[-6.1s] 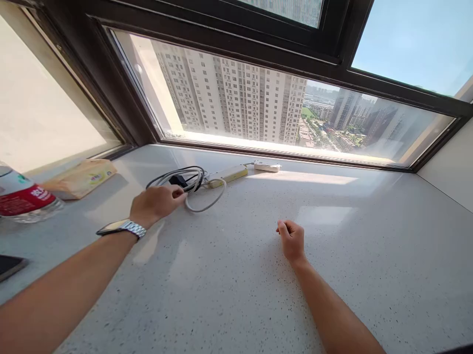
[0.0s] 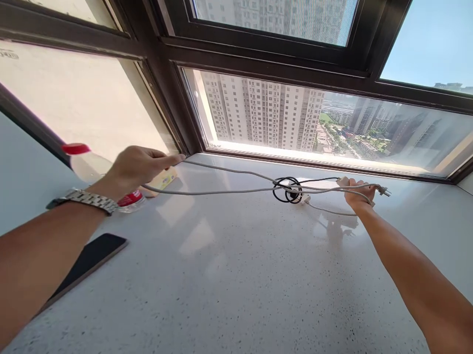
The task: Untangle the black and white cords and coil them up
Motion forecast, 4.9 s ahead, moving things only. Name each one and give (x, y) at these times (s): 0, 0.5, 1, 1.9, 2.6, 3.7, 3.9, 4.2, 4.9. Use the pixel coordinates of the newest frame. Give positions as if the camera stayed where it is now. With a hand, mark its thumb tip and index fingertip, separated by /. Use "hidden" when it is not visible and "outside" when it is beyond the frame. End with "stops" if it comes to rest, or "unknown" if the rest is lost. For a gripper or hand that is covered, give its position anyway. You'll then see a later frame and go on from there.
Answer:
cream power strip with black cord: (299, 185) (308, 207) (303, 226) (309, 201) (307, 209) (312, 208) (310, 215) (313, 241) (304, 238)
white power strip with white cord: (248, 191) (267, 226) (290, 236) (299, 222) (314, 237) (314, 235) (312, 238) (314, 253) (309, 258)
left hand: (185, 159)/(167, 168) (237, 198)/(233, 199) (290, 230)/(292, 224) (292, 179)/(286, 192) (307, 189)/(297, 198) (283, 197)/(269, 213) (286, 210)/(278, 222) (308, 199)/(296, 213) (296, 180)/(288, 200)
right hand: (349, 187)/(348, 189) (343, 214)/(339, 211) (305, 223)/(300, 218) (314, 225)/(313, 224) (312, 209)/(305, 202) (318, 197)/(316, 197) (313, 197)/(311, 194) (316, 201)/(302, 206) (314, 233)/(299, 227)

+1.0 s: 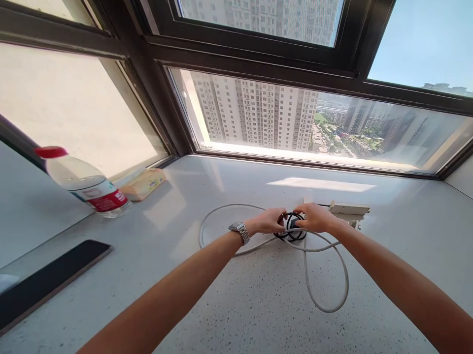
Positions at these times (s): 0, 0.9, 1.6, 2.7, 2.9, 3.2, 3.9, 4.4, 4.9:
cream power strip with black cord: (297, 225) (302, 201) (300, 209) (305, 207) (303, 214) (306, 241) (297, 238) (296, 223) (289, 235)
white power strip with white cord: (285, 236) (293, 221) (307, 236) (306, 234) (305, 237) (307, 252) (302, 257) (299, 248) (297, 258)
left hand: (283, 230)/(285, 224) (283, 179)/(278, 192) (296, 188)/(287, 198) (272, 197)/(259, 214) (276, 210)/(268, 222) (297, 199)/(286, 213) (286, 179)/(278, 200) (259, 160)/(245, 190) (253, 170)/(232, 194)
right hand: (297, 222)/(292, 218) (306, 224)/(305, 223) (302, 208)/(297, 201) (309, 196)/(308, 196) (304, 197)/(303, 193) (305, 200)/(293, 205) (303, 231)/(289, 227) (305, 230)/(303, 216) (309, 228)/(308, 225)

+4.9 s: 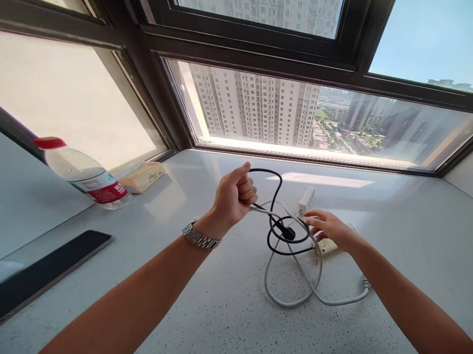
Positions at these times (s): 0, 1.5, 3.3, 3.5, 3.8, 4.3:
cream power strip with black cord: (287, 228) (310, 220) hidden (382, 199) (380, 186) (380, 186)
white power strip with white cord: (294, 251) (308, 241) (271, 187) (266, 187) (260, 186) (250, 200)
left hand: (251, 163)/(230, 187) (290, 170)/(273, 183) (239, 189)/(214, 195) unknown
right hand: (306, 221)/(305, 219) (325, 223)/(328, 228) unknown

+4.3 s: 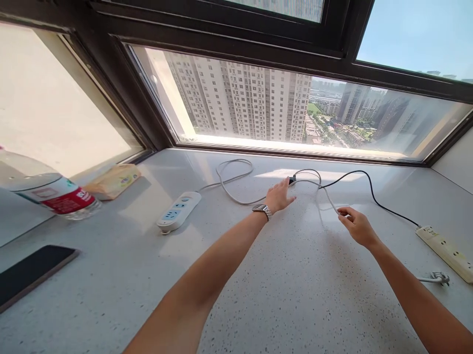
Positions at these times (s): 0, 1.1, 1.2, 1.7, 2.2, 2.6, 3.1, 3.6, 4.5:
cream power strip with black cord: (368, 179) (371, 174) (383, 166) (299, 187) (288, 261) (321, 210) (328, 189) (336, 204) (310, 187)
white power strip with white cord: (236, 200) (227, 184) (219, 187) (186, 195) stops
left hand: (296, 197)/(292, 182) (173, 176)/(179, 184) (172, 178)/(177, 188) (264, 173)/(281, 189) (233, 181)/(236, 180) (221, 185)/(224, 183) (291, 197)/(285, 214) (280, 222)/(279, 237) (282, 232)/(276, 244)
right hand: (339, 216)/(337, 214) (385, 186)/(390, 198) (404, 175)/(405, 189) (311, 202)/(303, 197) (343, 306)/(351, 323) (402, 225)/(404, 235) (322, 208)/(309, 212) (308, 226)/(314, 221) (301, 192)/(303, 192)

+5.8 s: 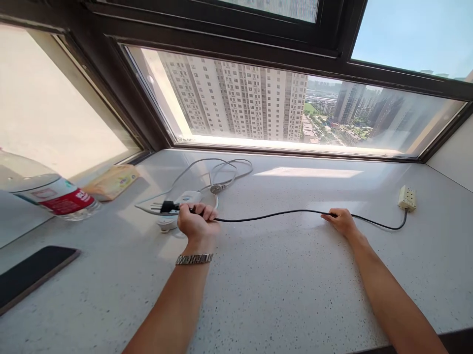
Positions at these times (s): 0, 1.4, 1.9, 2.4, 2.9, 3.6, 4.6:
cream power strip with black cord: (310, 211) (296, 229) (302, 248) (299, 248) (293, 252) (289, 241) (275, 232)
left hand: (192, 203)/(193, 209) (289, 223)/(282, 239) (298, 240)/(289, 250) (295, 230)/(283, 246) (289, 225)/(288, 237) (268, 210)/(274, 230) (249, 202)/(246, 211)
right hand: (319, 215)/(331, 223) (289, 228)/(285, 237) (291, 235)/(286, 246) (290, 231)/(292, 245) (287, 235)/(294, 251) (287, 234)/(301, 247) (313, 223)/(325, 237)

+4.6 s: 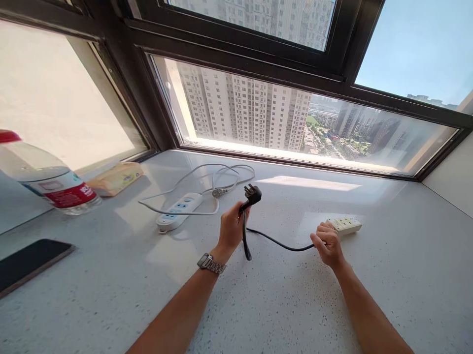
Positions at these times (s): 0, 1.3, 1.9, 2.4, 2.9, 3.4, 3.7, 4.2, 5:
cream power strip with black cord: (273, 240) (273, 239) (285, 245) (288, 252) (293, 252) (295, 249) (301, 257) stops
left hand: (250, 208)/(246, 216) (278, 230)/(284, 243) (293, 196)/(290, 204) (287, 213)/(286, 213) (302, 207)/(299, 208) (303, 203)/(305, 203) (307, 217)/(316, 222) (305, 213)/(312, 221) (319, 218)/(312, 230)
right hand: (311, 233)/(322, 248) (291, 268)/(299, 224) (320, 245)/(296, 232) (311, 234)/(299, 231) (330, 218)/(317, 225) (337, 218)/(325, 224) (342, 221)/(329, 223) (334, 228)/(324, 228) (339, 221)/(333, 233)

